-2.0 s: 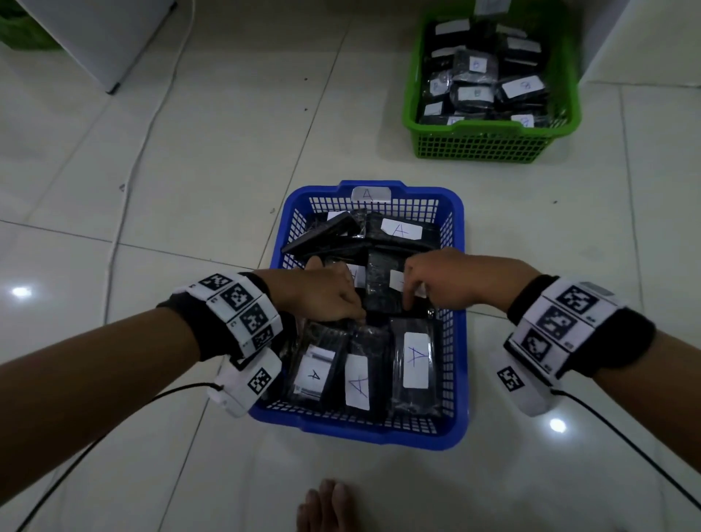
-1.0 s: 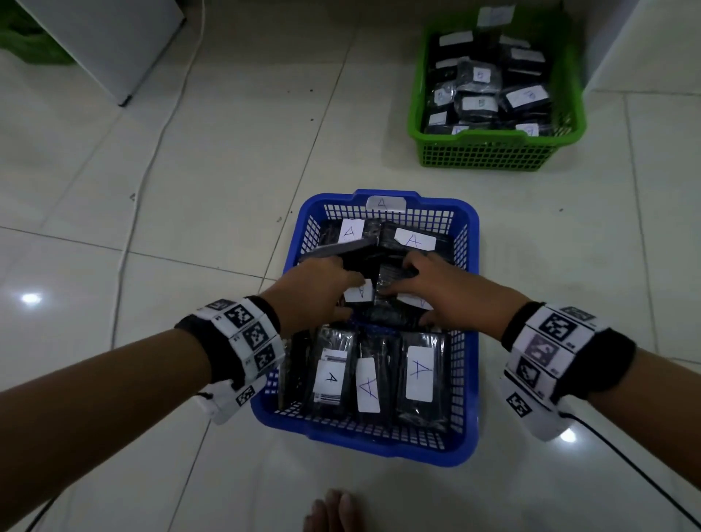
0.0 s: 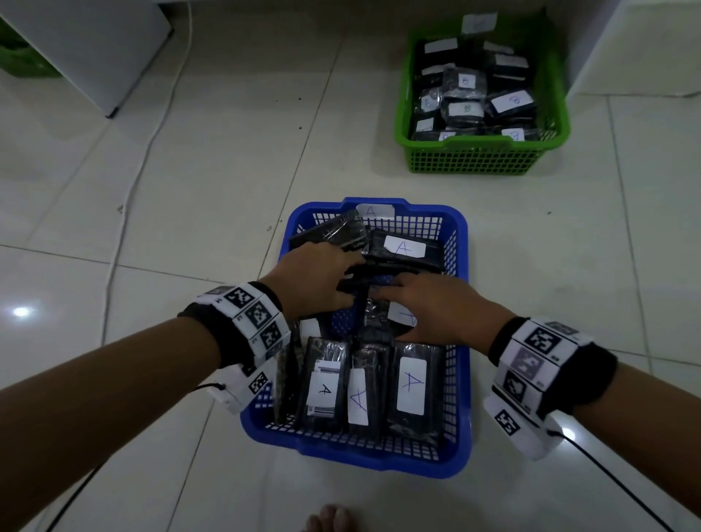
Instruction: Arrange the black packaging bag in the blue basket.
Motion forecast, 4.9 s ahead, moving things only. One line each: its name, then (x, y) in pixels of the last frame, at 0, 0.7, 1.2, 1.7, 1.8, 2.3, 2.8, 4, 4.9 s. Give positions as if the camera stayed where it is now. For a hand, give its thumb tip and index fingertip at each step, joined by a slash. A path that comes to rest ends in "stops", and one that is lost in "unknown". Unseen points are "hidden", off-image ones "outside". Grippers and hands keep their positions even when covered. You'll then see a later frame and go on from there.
black packet with A label: (412, 388) (412, 388) (413, 391) (405, 286) (406, 292) (388, 304) (376, 300) (403, 273) (382, 279)
black packet with A label: (330, 231) (331, 232) (333, 235) (335, 233) (336, 234) (338, 235) (338, 237) (354, 225) (324, 217)
left hand: (354, 293)/(361, 270) (346, 289)/(344, 266) (341, 289)/(327, 281) (335, 282)/(317, 275) (336, 285)/(317, 277) (325, 267)/(307, 262) (321, 263)/(305, 262) (363, 269)/(366, 238) (323, 232)/(315, 237)
right hand: (390, 341)/(371, 291) (401, 331)/(380, 305) (406, 367)/(417, 343) (404, 254)/(396, 243) (406, 263)/(395, 254) (379, 338)/(389, 286) (394, 343)/(356, 295) (414, 260)/(410, 241) (401, 325)/(360, 286)

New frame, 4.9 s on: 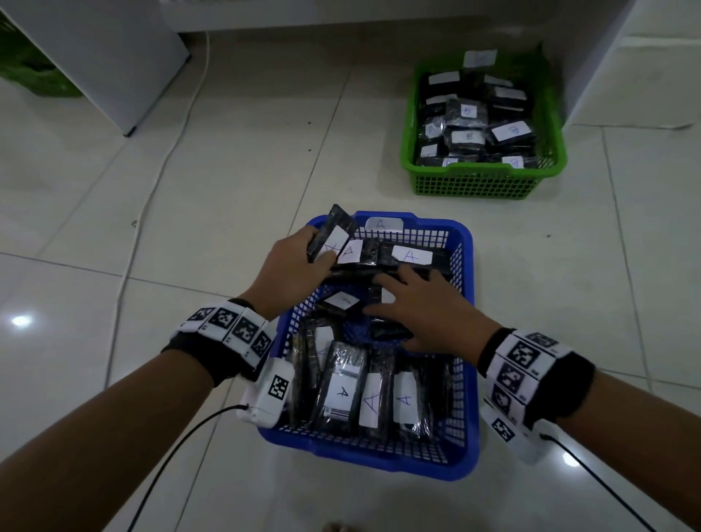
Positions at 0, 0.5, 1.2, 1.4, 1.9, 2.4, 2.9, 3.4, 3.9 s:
black packet with A label: (388, 297) (386, 296) (404, 298) (404, 298) (399, 309) (383, 296) stops
black packet with A label: (333, 237) (330, 250) (345, 263) (329, 265) (316, 279) (316, 276) (360, 278) (389, 288) (365, 279)
small black packet with A label: (342, 301) (342, 301) (342, 301) (342, 301) (342, 301) (342, 301) (347, 298) (351, 296) (293, 292)
left hand: (331, 251)/(324, 255) (325, 249)/(321, 265) (341, 259)/(342, 203) (318, 262)/(330, 233) (315, 281)/(321, 258) (310, 276)/(303, 254) (335, 296)/(335, 277) (354, 316)/(357, 287) (295, 317)/(285, 288)
right hand: (405, 343)/(365, 303) (391, 333)/(374, 296) (386, 348)/(394, 348) (370, 379)/(378, 356) (412, 278)/(411, 264) (403, 275)/(382, 271) (372, 268)/(374, 261) (407, 269)/(395, 255) (378, 258)/(385, 249)

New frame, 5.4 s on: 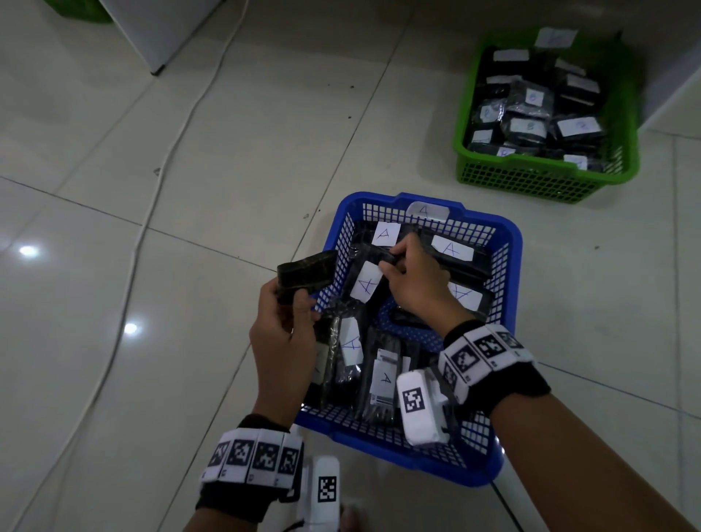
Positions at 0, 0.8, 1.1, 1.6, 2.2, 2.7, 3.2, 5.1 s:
small black packet with A label: (306, 272) (303, 272) (311, 271) (302, 273) (304, 273) (306, 275) (392, 320) (405, 335)
black packet with A label and barcode: (383, 377) (383, 377) (383, 377) (383, 377) (383, 377) (383, 377) (520, 344) (531, 353)
stack of black labelled packets: (338, 347) (338, 347) (338, 347) (334, 346) (329, 350) (336, 355) (480, 295) (496, 300)
left hand: (298, 291)/(297, 280) (296, 291)/(294, 281) (301, 292)/(297, 279) (290, 291)/(286, 276) (292, 290)/(287, 275) (295, 291)/(291, 277) (376, 350)/(382, 320) (382, 311)/(372, 301)
right hand: (384, 259)/(393, 255) (388, 254)/(399, 254) (383, 260)/(386, 258) (307, 345)/(330, 300) (316, 367)/(325, 319) (317, 374)/(331, 316) (452, 266)/(475, 235) (469, 268)/(481, 250)

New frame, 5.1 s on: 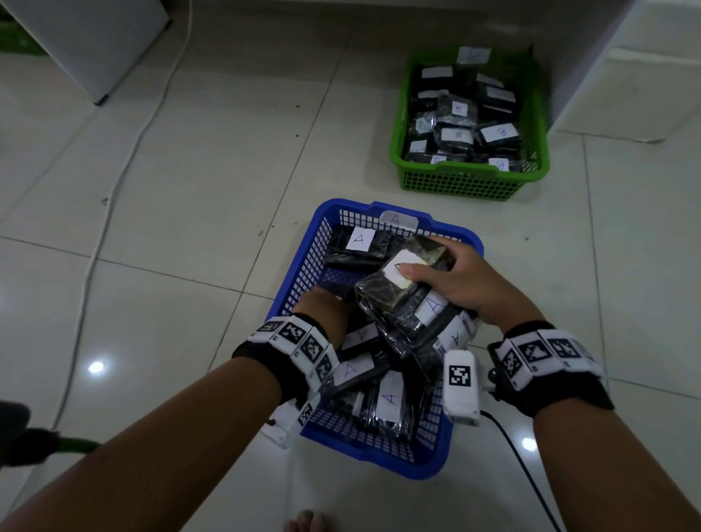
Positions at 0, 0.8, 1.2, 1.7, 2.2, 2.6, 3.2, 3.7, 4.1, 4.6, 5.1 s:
black packet with A label: hidden (333, 302) (341, 324) stops
small black packet with A label: (359, 338) (359, 338) (359, 340) (318, 308) (337, 296) (345, 288) stops
black packet with A label and barcode: (449, 338) (417, 301) (420, 295) (416, 313) (420, 313) (421, 312) (419, 314) (420, 314) (421, 315) (420, 313) (417, 310)
black packet with A label: (353, 372) (353, 372) (353, 372) (353, 372) (353, 372) (353, 372) (325, 382) (328, 389) (324, 399) (322, 393) (320, 388)
black packet with A label: (390, 398) (390, 398) (390, 398) (390, 398) (390, 398) (390, 398) (390, 398) (390, 398) (390, 398) (389, 400) (364, 379)
stack of black labelled packets: (417, 294) (422, 258) (426, 251) (415, 264) stops
left hand: (338, 317)/(329, 309) (327, 320)/(336, 303) (368, 364)/(359, 333) (342, 337)/(308, 300) (339, 319)/(324, 270) (324, 313)/(336, 264) (326, 375)/(351, 355) (339, 367)/(342, 357) (333, 388)/(346, 379) (394, 383)/(388, 354) (359, 343)/(364, 341)
right hand: (402, 268)/(411, 250) (422, 218)/(439, 223) (432, 212)/(445, 218) (411, 227)/(440, 224) (414, 226)/(451, 208) (415, 225)/(449, 209) stops

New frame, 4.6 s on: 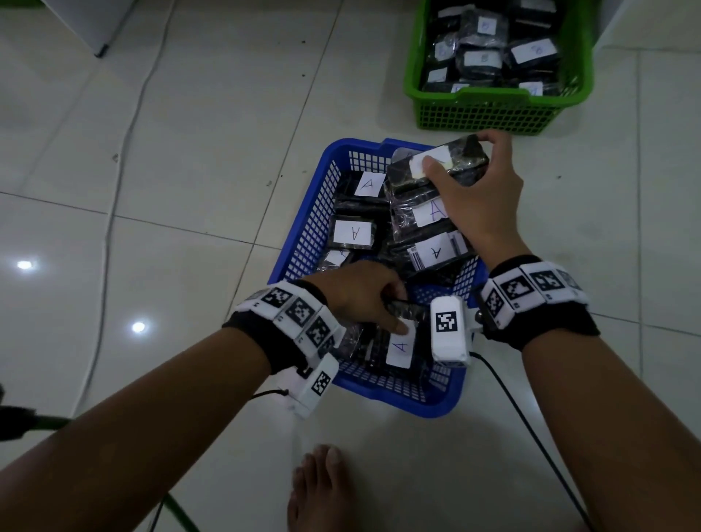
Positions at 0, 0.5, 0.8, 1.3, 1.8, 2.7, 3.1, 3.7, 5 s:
black packet with A label and barcode: (434, 250) (430, 247) (432, 247) (436, 239) (417, 238) (347, 302) (351, 305) (341, 301) (341, 301)
black packet with A label: (401, 342) (375, 322) (404, 344) stops
stack of black labelled packets: (432, 199) (432, 196) (433, 195) (441, 186) (443, 175) (444, 179) (445, 178) (438, 178) (501, 147)
left hand: (407, 328)/(402, 301) (371, 289)/(377, 287) (408, 315)/(408, 304) (400, 240)/(386, 210) (387, 232)/(376, 175) (344, 302)/(343, 286) (359, 325)/(373, 301) (401, 206)/(389, 176) (410, 223)/(412, 188)
right hand: (431, 157)/(472, 140) (433, 152)/(475, 138) (434, 151)/(476, 138) (450, 142)/(482, 138) (461, 137)/(488, 148) (458, 137)/(495, 138) (460, 136)/(494, 140) (449, 137)/(481, 136) (523, 107)/(560, 117)

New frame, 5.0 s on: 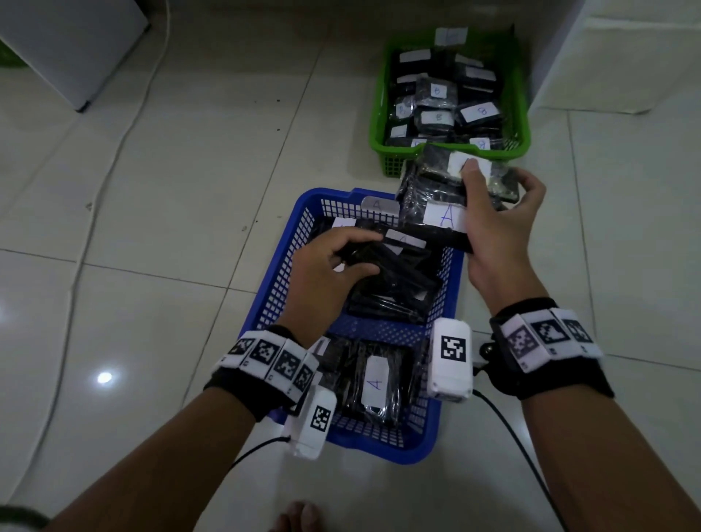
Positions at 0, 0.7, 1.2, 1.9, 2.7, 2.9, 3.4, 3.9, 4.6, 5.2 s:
stack of black labelled packets: (452, 197) (452, 199) (445, 206) (445, 214) (441, 223) (440, 223) (440, 226) (441, 225) (385, 211) (293, 181)
black packet with white label: (392, 271) (398, 306) (388, 324) (381, 336) (392, 328) (384, 329) (373, 322) (376, 333) (376, 327) (376, 327)
black packet with A label: hidden hidden hidden hidden hidden hidden hidden hidden (383, 239) (373, 278)
left hand: (375, 267)/(376, 235) (339, 249)/(340, 235) (411, 365)/(360, 337) (375, 370)/(379, 321) (384, 352)/(393, 333) (386, 333)/(386, 323) (348, 314)/(351, 305) (354, 314)/(365, 313) (371, 189)/(364, 174) (269, 185)/(277, 177)
right hand: (466, 164)/(501, 171) (463, 166)/(498, 172) (456, 172)/(490, 177) (456, 184)/(489, 187) (450, 192)/(484, 192) (447, 191)/(483, 190) (448, 195)/(484, 193) (448, 192)/(484, 191) (388, 173)/(402, 171) (375, 218)/(381, 242)

